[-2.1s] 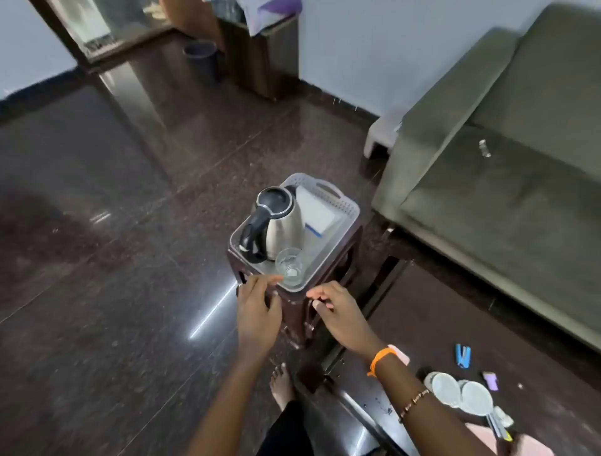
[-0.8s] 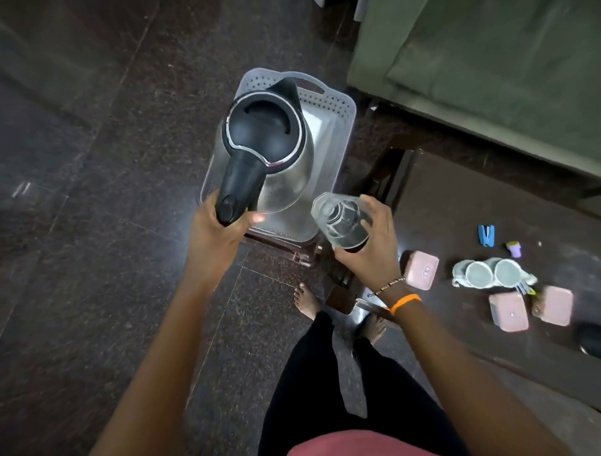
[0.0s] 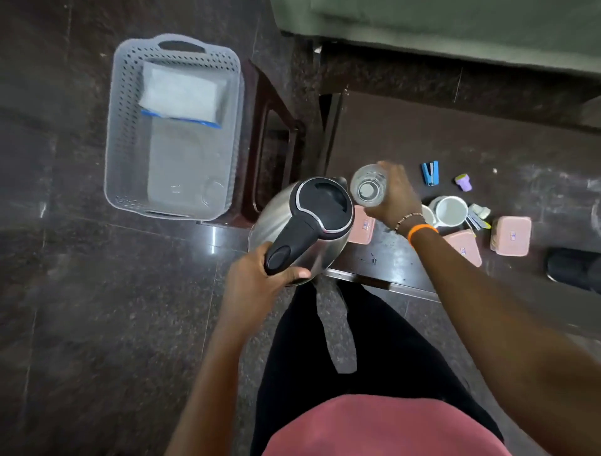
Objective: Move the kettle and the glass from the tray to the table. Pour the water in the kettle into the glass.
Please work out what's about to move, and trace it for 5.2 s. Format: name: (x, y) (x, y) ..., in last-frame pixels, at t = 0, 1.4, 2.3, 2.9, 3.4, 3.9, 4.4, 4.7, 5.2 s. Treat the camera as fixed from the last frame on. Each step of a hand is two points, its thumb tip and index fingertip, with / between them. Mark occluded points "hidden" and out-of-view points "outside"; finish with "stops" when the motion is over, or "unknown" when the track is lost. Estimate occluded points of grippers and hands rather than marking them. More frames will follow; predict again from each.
steel kettle with black lid and handle: (304, 227) (378, 227) (382, 225) (380, 231) (378, 233) (377, 234) (384, 232) stops
left hand: (312, 270)/(286, 265) (381, 236)/(347, 254) (384, 229)/(356, 247) (383, 231)/(354, 253) (382, 232)/(351, 253) (378, 228)/(351, 250) (382, 227)/(359, 249) stops
right hand: (365, 209)/(379, 166) (401, 216)/(392, 185) (405, 216)/(392, 187) (403, 218)/(393, 186) (405, 219)/(393, 185) (409, 220)/(394, 185) (411, 220)/(395, 184) stops

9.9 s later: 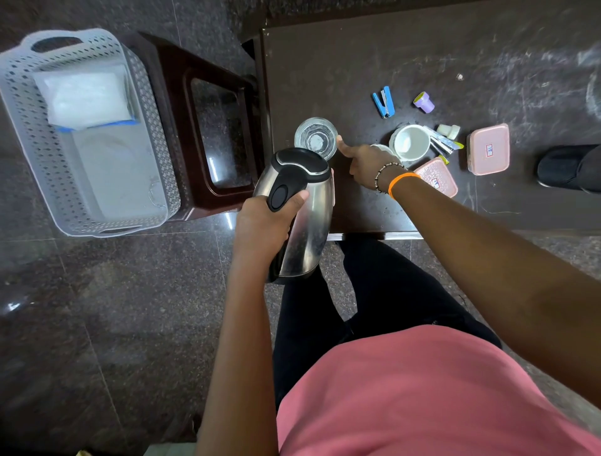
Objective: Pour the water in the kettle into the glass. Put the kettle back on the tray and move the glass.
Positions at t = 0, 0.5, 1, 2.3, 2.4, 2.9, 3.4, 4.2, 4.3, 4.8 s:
steel kettle with black lid and handle: (294, 210) (293, 208) (295, 210) (297, 210) (297, 210) (295, 211) (295, 205) (166, 216) (120, 214) (39, 174)
left hand: (305, 189)/(288, 216) (301, 187)/(288, 215) (307, 189)/(292, 217) (306, 188)/(294, 215) (307, 189)/(293, 215) (306, 192)/(291, 219) (307, 216)/(285, 232) (132, 316)/(123, 305) (82, 325)/(75, 318) (15, 247)/(5, 254)
right hand: (360, 166)/(336, 136) (361, 166)/(335, 137) (360, 166)/(336, 137) (361, 165)/(336, 137) (360, 165)/(336, 137) (360, 165)/(337, 137) (358, 169)/(336, 135) (230, 194)/(220, 193) (195, 197)/(183, 199) (152, 171)/(162, 155)

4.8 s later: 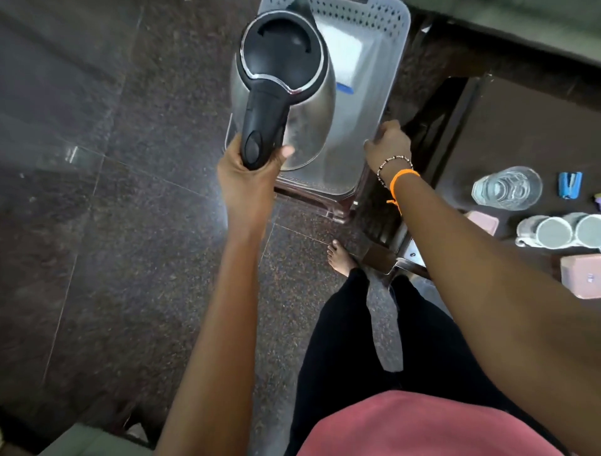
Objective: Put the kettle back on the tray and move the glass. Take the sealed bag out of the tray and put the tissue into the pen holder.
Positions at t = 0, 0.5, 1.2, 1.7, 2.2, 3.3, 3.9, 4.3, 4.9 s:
steel kettle with black lid and handle: (283, 89) (281, 91) (275, 106) stops
clear drinking glass: (508, 189) (508, 189) (508, 189) (500, 186) (528, 184) outside stops
clear zip bag with blue seal: (342, 58) (342, 58) (342, 58) (342, 58) (342, 58) (342, 58) (342, 58) (342, 58) (338, 29)
left hand: (294, 144)/(275, 146) (280, 143)/(266, 136) (322, 203)/(271, 181) (466, 241)/(463, 213) (527, 229)/(529, 206) outside (471, 175)/(480, 160) (338, 161)/(343, 149) (343, 150)/(351, 138)
right hand: (369, 141)/(379, 132) (372, 142)/(382, 133) (392, 160)/(392, 155) (487, 207)/(531, 163) (541, 208)/(563, 162) outside (500, 162)/(485, 154) (361, 116)/(350, 96) (377, 77)/(370, 58)

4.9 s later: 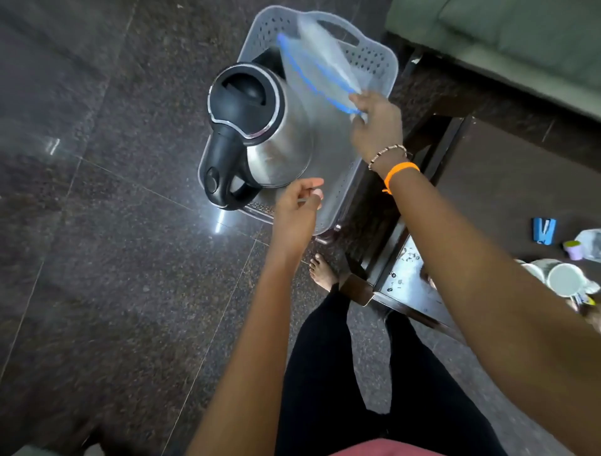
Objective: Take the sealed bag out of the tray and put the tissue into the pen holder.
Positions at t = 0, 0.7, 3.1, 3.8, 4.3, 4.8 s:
clear zip bag with blue seal: (321, 66) (513, 236) outside outside (580, 322) outside
left hand: (319, 191)/(326, 181) (514, 275)/(525, 270) (600, 297)/outside outside (544, 316)/(554, 307) outside
right hand: (358, 118)/(352, 97) (569, 291)/(576, 278) unknown

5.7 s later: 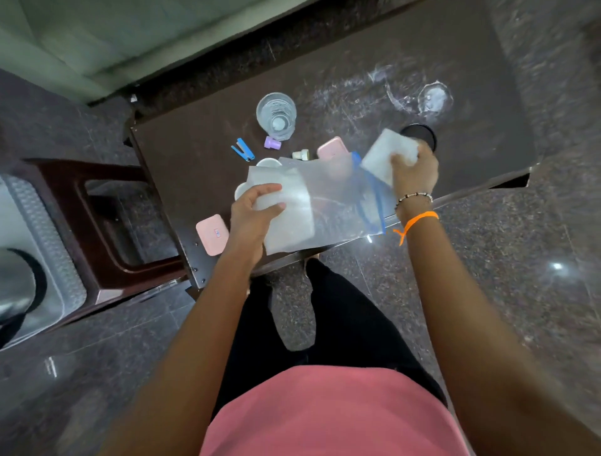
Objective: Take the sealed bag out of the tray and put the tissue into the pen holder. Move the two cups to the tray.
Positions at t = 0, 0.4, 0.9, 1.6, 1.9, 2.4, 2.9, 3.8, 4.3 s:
clear zip bag with blue seal: (319, 202) (336, 199) (326, 188) (196, 165) (195, 176) stops
folded white tissue: (388, 156) (420, 136) (413, 138) (407, 140) (407, 140) (407, 140) (404, 137) (319, 91) (307, 94)
black mesh pen holder: (419, 138) (419, 138) (419, 138) (419, 138) (419, 138) (419, 138) (400, 143) (322, 93) (311, 95)
left hand: (286, 204)/(282, 188) (301, 198)/(297, 173) (296, 199)/(272, 175) (194, 215)/(189, 207) (205, 217)/(203, 217) (278, 185)/(285, 178) (311, 177)/(322, 172) (285, 160)/(291, 156) (279, 155)/(284, 150)
right hand: (394, 157)/(402, 143) (432, 142)/(431, 136) (412, 144)/(423, 140) (241, 165)/(227, 159) (233, 170)/(234, 164) (333, 156)/(334, 144) (392, 159)/(418, 118) (316, 119)/(322, 67) (306, 113)/(313, 68)

